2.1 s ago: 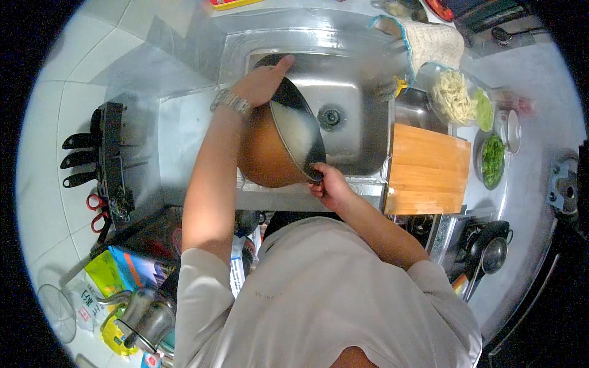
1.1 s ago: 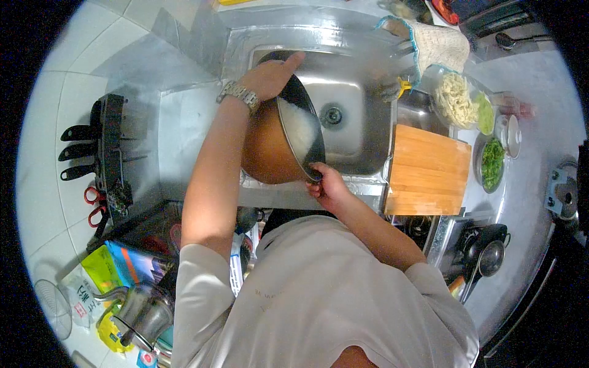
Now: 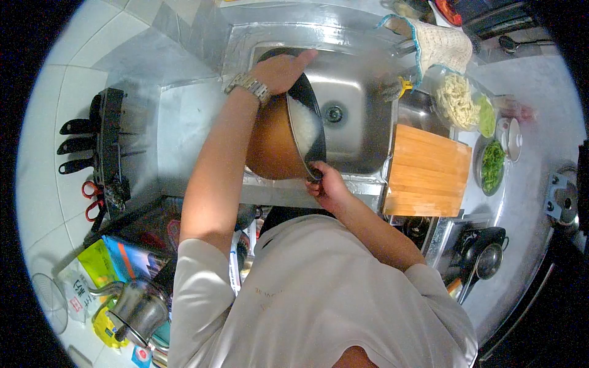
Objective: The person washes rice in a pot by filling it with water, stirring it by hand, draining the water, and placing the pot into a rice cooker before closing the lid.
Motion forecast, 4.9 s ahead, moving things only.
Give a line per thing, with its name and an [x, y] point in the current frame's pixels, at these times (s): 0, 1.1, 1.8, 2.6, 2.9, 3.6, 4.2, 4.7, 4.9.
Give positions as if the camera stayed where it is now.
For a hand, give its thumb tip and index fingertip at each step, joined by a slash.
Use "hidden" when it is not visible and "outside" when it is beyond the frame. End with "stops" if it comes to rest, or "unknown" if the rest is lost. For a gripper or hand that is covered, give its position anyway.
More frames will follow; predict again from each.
rice cooker inner pot with rice: [284, 118] [286, 118] [285, 118] [285, 117] [286, 116] [289, 116] [313, 113] [333, 114] [328, 115]
left hand: [312, 52]/[294, 66] [317, 56]/[303, 64] [321, 54]/[301, 67] [323, 53]/[303, 63] [325, 51]/[304, 62] unknown
right hand: [313, 162]/[307, 169] [312, 162]/[305, 168] [311, 163]/[303, 168] [310, 162]/[303, 167] [310, 161]/[304, 167] [312, 161]/[305, 167] [346, 146]/[347, 149] [380, 124]/[385, 121] [414, 87]/[422, 80]

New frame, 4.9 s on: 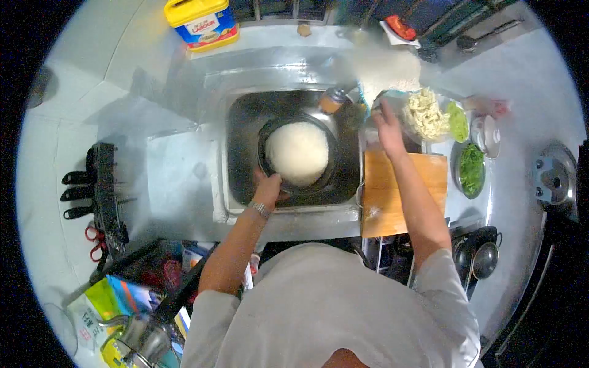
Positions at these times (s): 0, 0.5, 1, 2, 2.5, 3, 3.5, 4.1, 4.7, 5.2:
rice cooker inner pot with rice: [297, 154] [292, 145] [295, 152] [284, 141] [285, 146] [283, 152] [281, 150] [294, 152] [298, 152] [301, 151]
left hand: [281, 177]/[266, 166] [282, 171]/[271, 165] [276, 174]/[281, 172] [267, 160]/[244, 156] [267, 164]/[243, 161] [267, 172]/[239, 163] [261, 167]/[240, 168] [279, 182]/[283, 178] [279, 178]/[285, 178] [279, 175]/[284, 175]
right hand: [373, 114]/[381, 104] [339, 131]/[348, 111] [331, 158]/[332, 158] [315, 155]/[318, 158] [316, 160]/[318, 164] [314, 165]/[316, 167] [320, 155]/[323, 155] [338, 127]/[343, 122] [358, 110]/[358, 106] [378, 113]/[379, 113]

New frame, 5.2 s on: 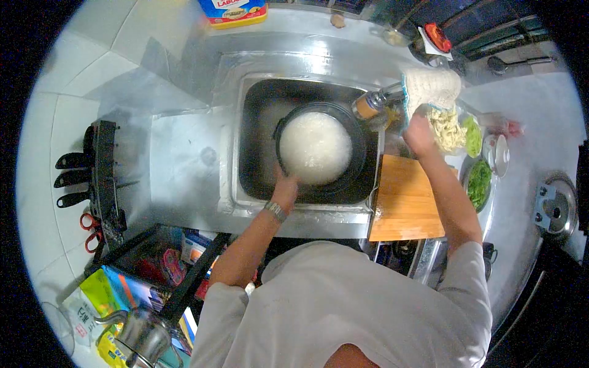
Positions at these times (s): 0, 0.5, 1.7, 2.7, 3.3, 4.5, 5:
rice cooker inner pot with rice: [319, 147] [320, 147] [320, 151] [314, 176] [302, 189] [291, 215] [291, 218]
left hand: [294, 169]/[297, 169] [298, 170]/[302, 169] [299, 175]/[297, 169] [291, 208]/[273, 186] [281, 222]/[267, 200] [277, 242]/[284, 235] [278, 246]/[273, 231]
right hand: [404, 120]/[405, 120] [376, 114]/[376, 115] [390, 117]/[391, 117] [299, 192]/[292, 175] [283, 211]/[270, 200] [311, 227]/[301, 216] [283, 240]/[271, 229]

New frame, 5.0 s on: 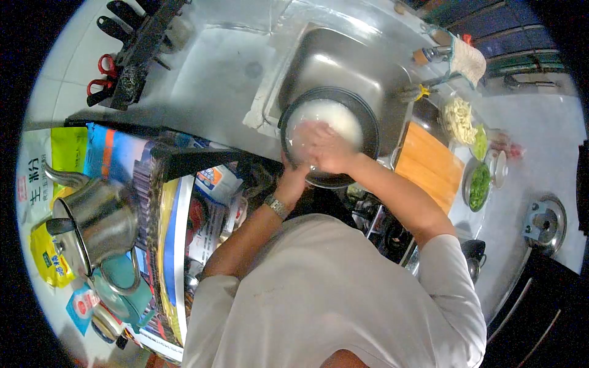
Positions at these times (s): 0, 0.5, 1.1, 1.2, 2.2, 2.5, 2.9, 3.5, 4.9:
left hand: [308, 163]/[303, 151] [305, 166]/[308, 165] [303, 164]/[305, 160] [305, 165]/[305, 159] [308, 168]/[294, 150] [305, 165]/[305, 158] [306, 169]/[289, 152] [307, 169]/[292, 151] [308, 166]/[284, 150]
right hand: [312, 161]/[301, 147] [321, 167]/[322, 142] [308, 151]/[298, 134] [306, 138]/[306, 120] [308, 144]/[302, 125] [327, 178]/[317, 171] [322, 153]/[318, 150] [321, 133]/[318, 119] [343, 150]/[335, 134]

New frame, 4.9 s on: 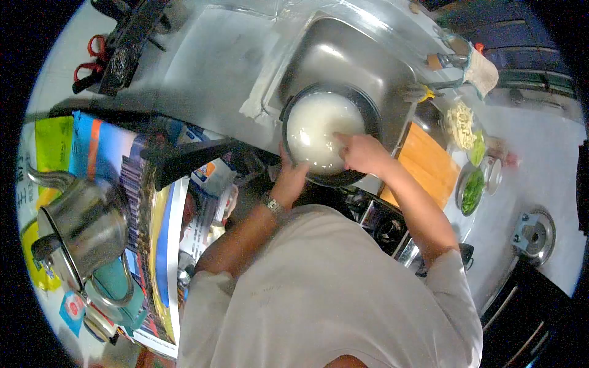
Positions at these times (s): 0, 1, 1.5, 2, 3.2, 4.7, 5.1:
rice cooker inner pot with rice: [331, 133] [331, 133] [331, 132] [331, 132] [366, 91] [365, 82] [356, 97]
left hand: [308, 162]/[282, 143] [308, 162]/[283, 142] [310, 161]/[283, 143] [310, 162]/[281, 141] [341, 106]/[335, 102] [344, 93]/[328, 88] [329, 126]/[319, 110]
right hand: [346, 148]/[338, 131] [333, 146]/[329, 151] [332, 147]/[323, 136] [325, 141]/[321, 130] [435, 108]/[431, 106] [436, 93]/[433, 96] [400, 113]/[393, 111]

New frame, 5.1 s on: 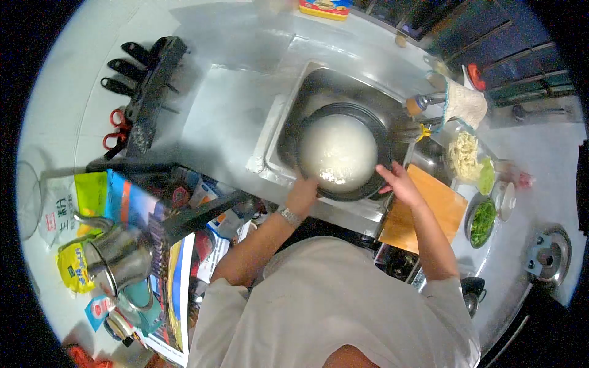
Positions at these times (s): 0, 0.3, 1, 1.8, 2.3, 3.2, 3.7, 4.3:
rice cooker inner pot with rice: [343, 151] [331, 172] [377, 215] [365, 283] [346, 305] [312, 291] [323, 265] [324, 254]
left hand: [319, 180]/[312, 165] [305, 197]/[306, 189] [350, 205]/[340, 186] [368, 256]/[378, 273] [315, 279]/[319, 279] [307, 279]/[307, 271] [317, 254]/[316, 245] [318, 243]/[318, 238]
right hand: [384, 163]/[382, 159] [367, 188]/[370, 187] [388, 248]/[382, 247] [367, 318]/[366, 313] [350, 340]/[348, 336] [318, 304]/[321, 304] [326, 277]/[335, 275] [329, 267]/[331, 269]

